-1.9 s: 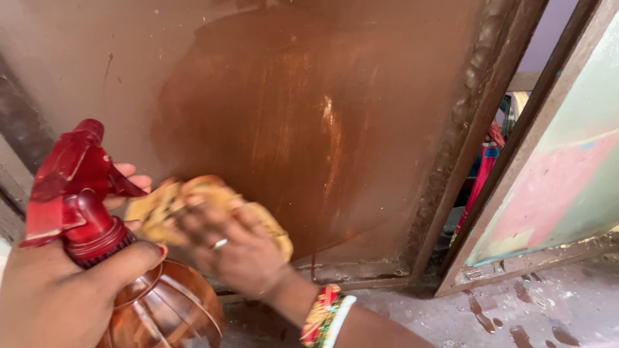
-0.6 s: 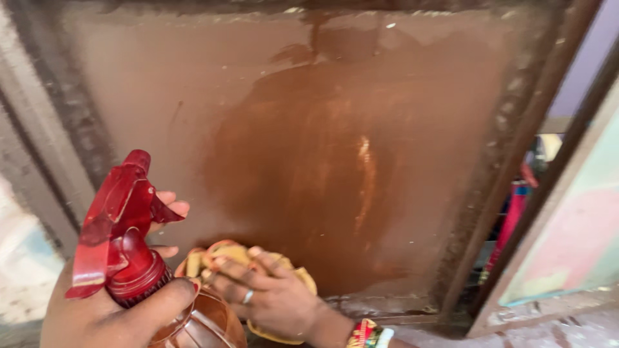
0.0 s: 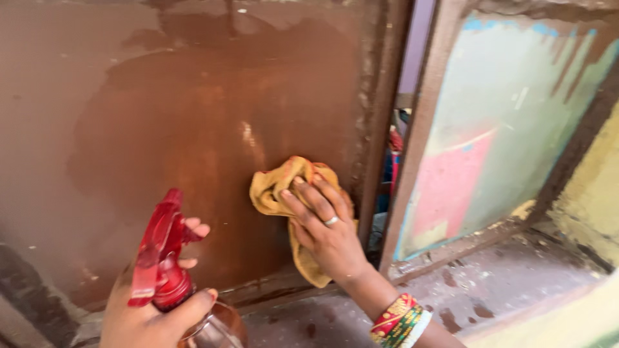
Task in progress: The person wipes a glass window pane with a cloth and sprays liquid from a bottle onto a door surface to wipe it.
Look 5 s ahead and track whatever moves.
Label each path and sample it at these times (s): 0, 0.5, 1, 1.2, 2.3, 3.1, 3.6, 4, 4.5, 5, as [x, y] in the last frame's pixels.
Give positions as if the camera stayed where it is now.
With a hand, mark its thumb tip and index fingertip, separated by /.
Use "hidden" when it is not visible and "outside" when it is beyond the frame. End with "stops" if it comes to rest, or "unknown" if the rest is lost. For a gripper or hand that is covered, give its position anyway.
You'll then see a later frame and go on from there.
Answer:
red spray bottle: [180, 290] [200, 306] [157, 324] [152, 288] stops
yellow cloth: [298, 208] [305, 209] [294, 210] [287, 178] [277, 85] [292, 85] [272, 114] [254, 142] [295, 91] [262, 210]
left hand: [206, 294]/[184, 225] [226, 312]/[206, 246] [129, 323]/[132, 247] [59, 254]/[77, 187] [188, 108]/[157, 33] [191, 118]/[165, 54] [199, 130]/[166, 69] [206, 144]/[172, 85] stops
right hand: [294, 222]/[284, 194] [301, 226]/[298, 193] [289, 225]/[289, 189] [281, 193]/[279, 152] [271, 86]/[274, 34] [280, 93]/[294, 46] [267, 139]/[262, 95] [239, 157]/[238, 131] [282, 100]/[289, 47] [260, 226]/[242, 195]

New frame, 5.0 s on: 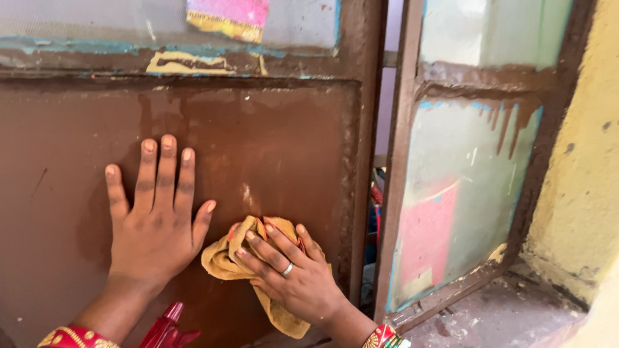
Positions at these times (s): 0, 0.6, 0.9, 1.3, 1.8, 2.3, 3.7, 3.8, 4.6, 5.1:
yellow cloth: [259, 266] [242, 245] [293, 195] [220, 209] [246, 261] [239, 260] [492, 144] [468, 151] [479, 150] [501, 142]
brown-framed window shutter with cracked glass: [479, 126] [479, 126] [479, 126] [479, 126] [479, 126] [479, 126] [502, 93] [499, 101] [484, 82] [481, 80]
left hand: [210, 202]/[185, 151] [202, 206]/[184, 153] [200, 225]/[176, 172] [201, 257]/[157, 185] [191, 275]/[156, 208] [173, 290]/[142, 216] [444, 166]/[423, 120] [450, 167]/[422, 122] [459, 170]/[423, 123] [466, 150]/[433, 106]
right hand: [257, 282]/[241, 252] [227, 260]/[219, 224] [281, 204]/[284, 165] [207, 214]/[204, 178] [238, 276]/[228, 248] [240, 278]/[216, 253] [481, 142]/[505, 114] [454, 153]/[476, 123] [460, 152]/[485, 120] [483, 153]/[506, 120]

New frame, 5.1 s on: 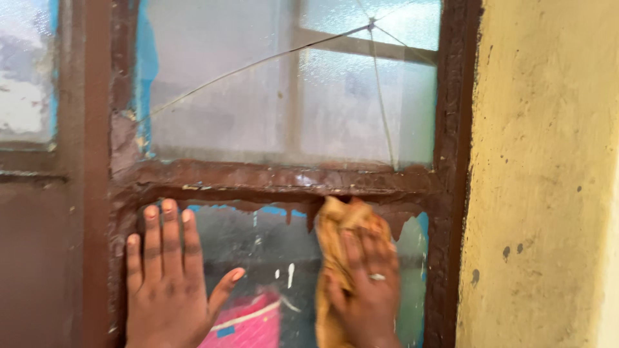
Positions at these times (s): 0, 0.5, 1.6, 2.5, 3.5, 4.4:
yellow cloth: [348, 261] [333, 263] [298, 263] [353, 273] [373, 258] [382, 254]
left hand: [240, 274]/[184, 214] [240, 283]/[187, 219] [240, 288]/[189, 223] [239, 282]/[187, 221] [236, 287]/[188, 227] [232, 285]/[185, 230]
right hand: [332, 272]/[349, 233] [313, 268]/[335, 233] [280, 284]/[314, 238] [329, 276]/[349, 236] [348, 266]/[369, 227] [357, 262]/[384, 219]

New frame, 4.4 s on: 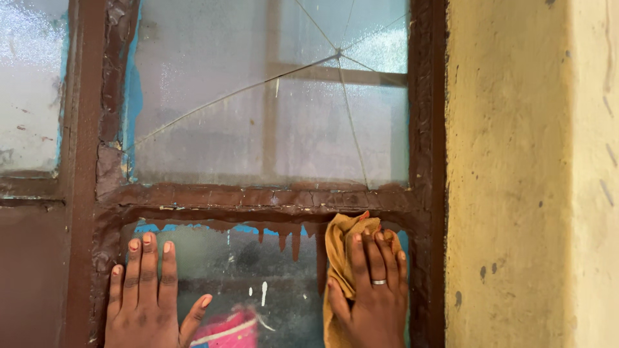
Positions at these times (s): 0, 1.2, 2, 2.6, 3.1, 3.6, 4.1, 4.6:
yellow cloth: [356, 271] [237, 277] [364, 291] [285, 321] [355, 307] [298, 319] [295, 332] outside
left hand: [207, 298]/[165, 245] [203, 306]/[167, 248] [204, 319]/[161, 272] [193, 321]/[161, 273] [194, 347]/[158, 304] outside/[158, 309] outside/[157, 305] outside/[155, 319]
right hand: [333, 279]/[357, 236] [224, 288]/[239, 240] [351, 280]/[372, 247] [271, 319]/[274, 274] [343, 303]/[369, 271] [287, 321]/[299, 282] [284, 325]/[308, 286] [304, 347]/[320, 306]

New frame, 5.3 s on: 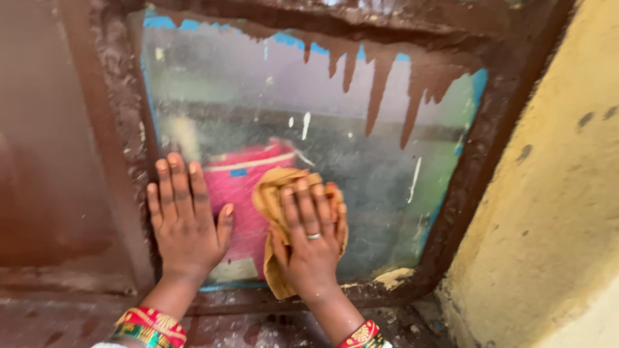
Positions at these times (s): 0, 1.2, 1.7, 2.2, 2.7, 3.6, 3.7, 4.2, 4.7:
yellow cloth: [293, 222] [318, 237] [392, 150] [451, 49] outside outside outside outside outside
left hand: [228, 204]/[190, 165] [227, 217]/[194, 178] [252, 161]/[215, 108] [267, 0]/outside outside outside outside outside outside
right hand: [276, 228]/[289, 191] [300, 241]/[314, 205] [379, 138]/[417, 100] outside outside outside outside outside outside

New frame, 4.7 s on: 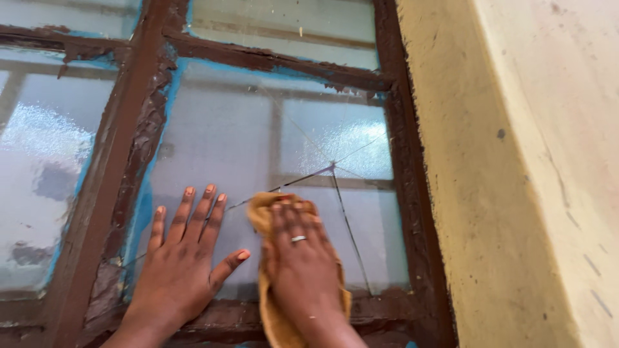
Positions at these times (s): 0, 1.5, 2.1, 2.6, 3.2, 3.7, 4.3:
yellow cloth: [290, 266] [281, 263] [324, 259] [285, 269] [333, 258] [338, 250] [362, 246]
left hand: [242, 256]/[220, 195] [241, 249]/[203, 191] stops
right hand: [269, 239]/[283, 204] [259, 235]/[270, 202] [304, 228]/[311, 198] [261, 242]/[260, 207] [316, 228]/[322, 197] [316, 221]/[321, 187] [348, 216]/[348, 184]

